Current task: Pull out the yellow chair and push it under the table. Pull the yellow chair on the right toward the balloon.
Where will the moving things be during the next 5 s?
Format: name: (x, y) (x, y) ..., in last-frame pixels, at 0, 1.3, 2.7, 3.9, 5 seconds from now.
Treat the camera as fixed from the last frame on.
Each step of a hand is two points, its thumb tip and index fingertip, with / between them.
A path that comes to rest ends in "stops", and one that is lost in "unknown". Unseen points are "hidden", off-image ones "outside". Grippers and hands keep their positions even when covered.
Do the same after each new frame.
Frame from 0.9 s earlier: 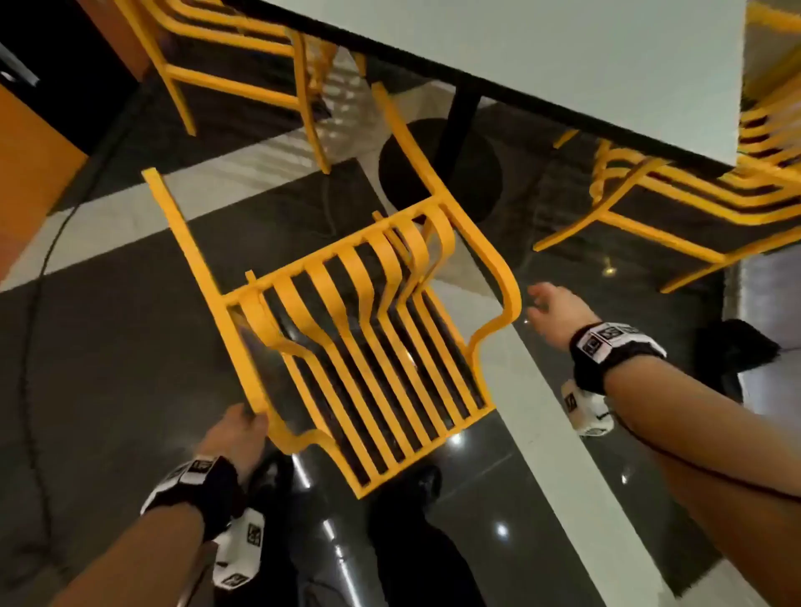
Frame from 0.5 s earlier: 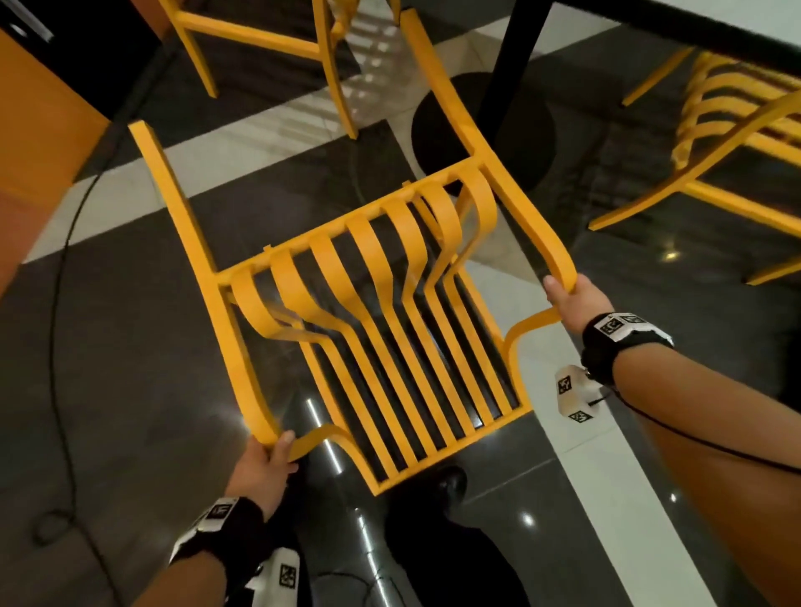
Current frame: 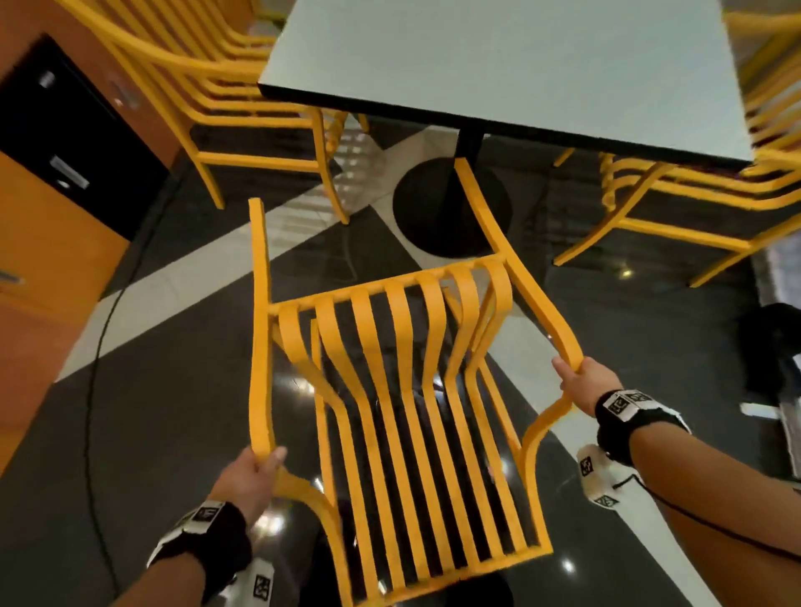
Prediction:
yellow slatted armchair: (394, 394) (401, 409) (425, 293) (473, 211) (390, 249)
left hand: (282, 450)/(275, 471) (212, 562)/(199, 582) (304, 339)/(296, 336) (363, 233)/(371, 220) unknown
right hand: (551, 356)/(567, 379) (608, 268)/(621, 289) (554, 399)/(571, 406) (586, 275)/(583, 264) unknown

